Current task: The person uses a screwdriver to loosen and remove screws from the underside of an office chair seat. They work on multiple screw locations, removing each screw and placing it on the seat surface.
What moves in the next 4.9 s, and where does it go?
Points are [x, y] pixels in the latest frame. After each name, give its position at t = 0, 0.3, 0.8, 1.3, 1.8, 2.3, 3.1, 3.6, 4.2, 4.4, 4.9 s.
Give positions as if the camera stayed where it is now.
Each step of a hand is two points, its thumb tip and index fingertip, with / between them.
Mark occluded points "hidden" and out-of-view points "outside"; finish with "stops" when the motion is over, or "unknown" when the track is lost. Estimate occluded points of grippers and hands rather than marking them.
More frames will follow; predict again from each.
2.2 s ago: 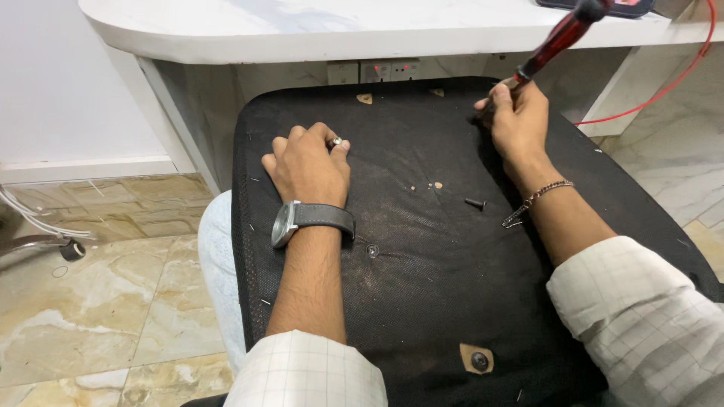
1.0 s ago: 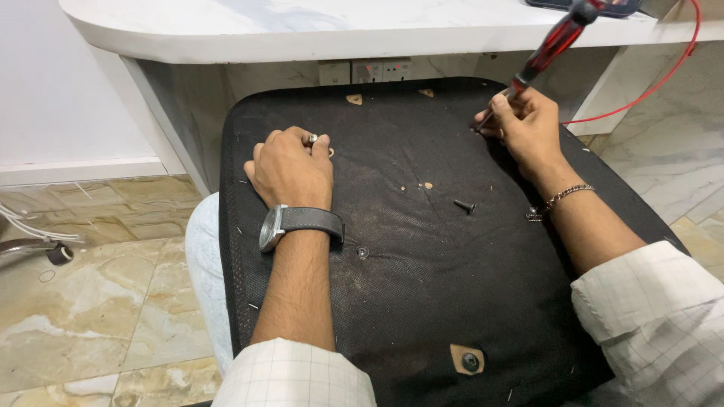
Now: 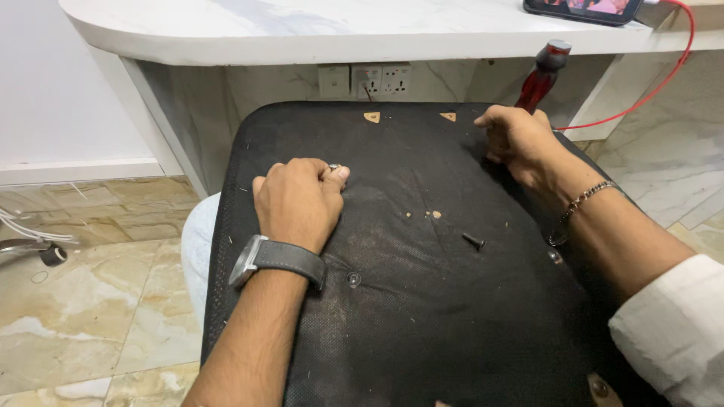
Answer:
red and black screwdriver: [531, 97] [536, 109] [531, 115] [538, 111] [536, 86] [447, 86] [427, 94] [426, 92] [434, 90] stops
silver screw: [335, 168] [275, 166] hidden hidden hidden [378, 155] [373, 152] [369, 154] [383, 159] [390, 163] [367, 153]
black chair seat: [423, 267] [427, 268] [429, 270] [440, 269] [456, 277] stops
left hand: [344, 165]/[334, 182] [290, 164]/[276, 177] [231, 250]/[249, 281] [215, 252]/[236, 284] [200, 220]/[220, 247] [382, 165]/[372, 168] [378, 166]/[367, 162] [379, 170]/[364, 171] [393, 174]/[377, 177] [396, 178]/[384, 180] [374, 170]/[362, 170]
right hand: [482, 119]/[513, 121] [487, 125]/[510, 134] [486, 130]/[501, 140] [489, 127]/[513, 135] [494, 94]/[509, 106] [433, 77]/[428, 92] [407, 99]/[428, 72] [409, 98]/[432, 66] [413, 96]/[431, 67] [413, 96]/[429, 69] [410, 100]/[426, 70]

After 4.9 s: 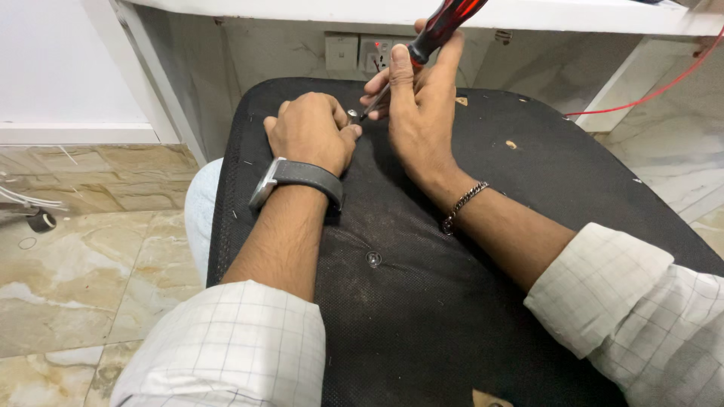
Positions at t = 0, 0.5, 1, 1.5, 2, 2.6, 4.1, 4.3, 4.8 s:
red and black screwdriver: [427, 44] [439, 46] [412, 46] [403, 38] [385, 32] [386, 32] [372, 27] [371, 32] [374, 35]
silver screw: [353, 115] [345, 127] stops
left hand: [359, 135]/[347, 135] [342, 113]/[343, 116] [346, 142]/[339, 138] [360, 143]/[344, 141] [360, 144]/[341, 143] [362, 141]/[340, 140] [352, 142]/[339, 139] stops
right hand: [401, 53]/[421, 21] [414, 45]/[432, 28] [386, 59]/[401, 28] [375, 52]/[376, 38] [367, 65]/[376, 21] [366, 79]/[352, 83] [359, 76]/[352, 77] [354, 80]/[360, 85] [353, 77]/[354, 82]

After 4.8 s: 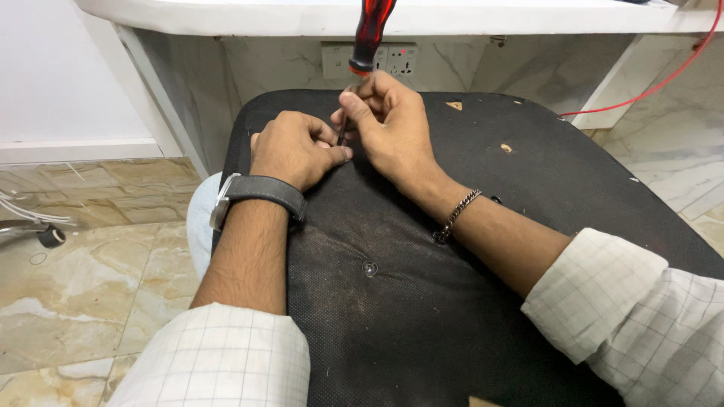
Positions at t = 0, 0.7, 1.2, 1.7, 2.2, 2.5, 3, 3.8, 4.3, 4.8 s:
red and black screwdriver: [364, 54] [343, 62] [342, 61] [349, 62] [352, 62] [355, 60] [357, 60] [360, 62] [596, 53] [597, 93]
silver screw: [340, 148] hidden hidden hidden [342, 148] [343, 149] [342, 147] [341, 152] [331, 166] [331, 166]
left hand: [350, 158]/[334, 155] [353, 155]/[331, 157] [353, 155]/[333, 158] [348, 155]/[333, 157] [351, 155]/[336, 158] [352, 156]/[335, 158] [351, 154]/[336, 158] [350, 158]/[335, 159] [481, 227]/[456, 198] [501, 223]/[491, 215]
right hand: [346, 96]/[346, 100] [335, 107]/[341, 117] [334, 115]/[345, 114] [338, 109]/[346, 113] [340, 108]/[347, 115] [346, 104]/[341, 108] [344, 104]/[346, 110] [347, 100]/[349, 103] [544, 81]/[554, 72] [551, 116]/[559, 113]

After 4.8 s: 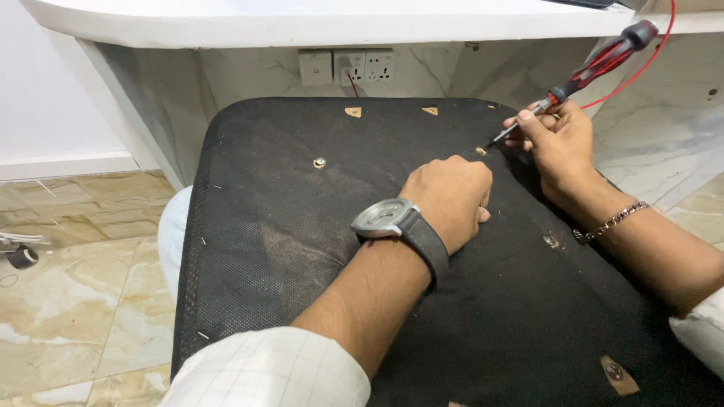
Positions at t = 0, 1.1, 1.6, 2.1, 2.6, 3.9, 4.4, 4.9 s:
red and black screwdriver: [567, 89] [573, 72] [586, 59] [562, 60] [574, 69] [544, 66] stops
left hand: [484, 215]/[473, 208] [505, 154]/[492, 135] [506, 157]/[494, 147] [496, 156]/[495, 137] [492, 152]/[494, 138] [497, 156]/[491, 150] [502, 153]/[494, 149] [502, 151]/[492, 148]
right hand: [526, 112]/[533, 109] [531, 96]/[543, 97] [544, 89]/[556, 88] [528, 99]/[543, 95] [534, 101]/[547, 95] [514, 103]/[529, 101] [520, 97]/[526, 102] [515, 108]/[510, 113]

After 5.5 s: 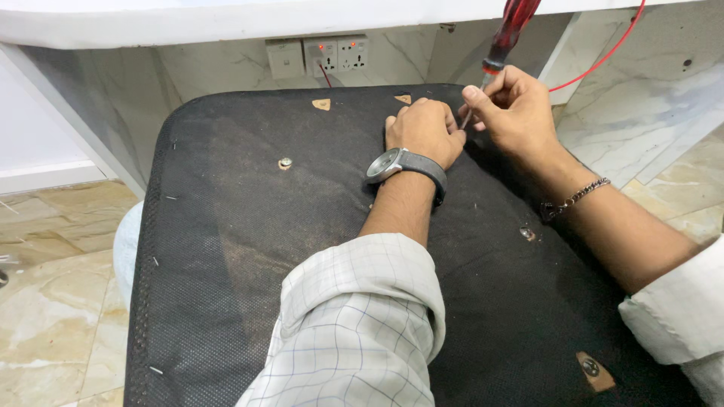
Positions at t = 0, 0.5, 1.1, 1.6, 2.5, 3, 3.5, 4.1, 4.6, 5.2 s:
right hand: [469, 86]/[479, 95] [467, 93]/[479, 99] [476, 84]/[472, 87] [476, 91]/[463, 96] [472, 93]/[480, 97] [464, 100]/[466, 111] [470, 98]/[469, 95] [478, 92]/[468, 89] [476, 92]/[466, 99] [472, 93]/[463, 94]

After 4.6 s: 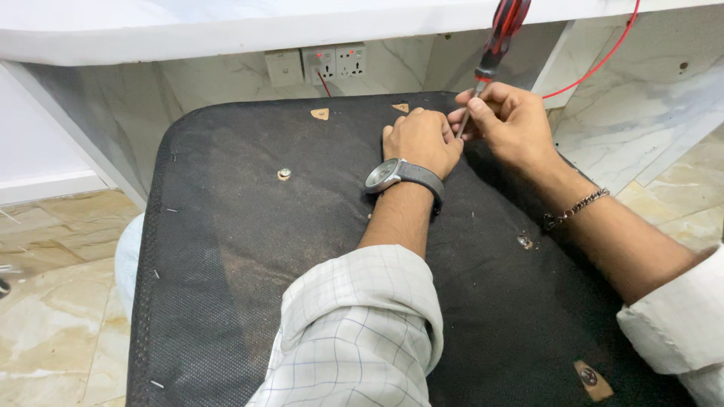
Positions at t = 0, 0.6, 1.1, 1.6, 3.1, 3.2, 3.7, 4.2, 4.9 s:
red and black screwdriver: [490, 62] [489, 62] [496, 62] [495, 63] [507, 66] [507, 66] [513, 63] [524, 73] [487, 58]
left hand: [458, 144]/[447, 146] [456, 144]/[446, 145] [459, 145]/[447, 147] [457, 144]/[447, 146] [460, 150]/[451, 148] [460, 149]/[450, 147] [462, 147]/[453, 144] [465, 149]/[458, 145] [506, 183]/[452, 134]
right hand: [472, 99]/[462, 106] [467, 100]/[459, 101] [467, 100]/[477, 106] [465, 102]/[471, 108] [471, 109]/[480, 114] [472, 111]/[475, 112] [477, 110]/[474, 118] [481, 110]/[474, 116] [456, 108]/[464, 118]

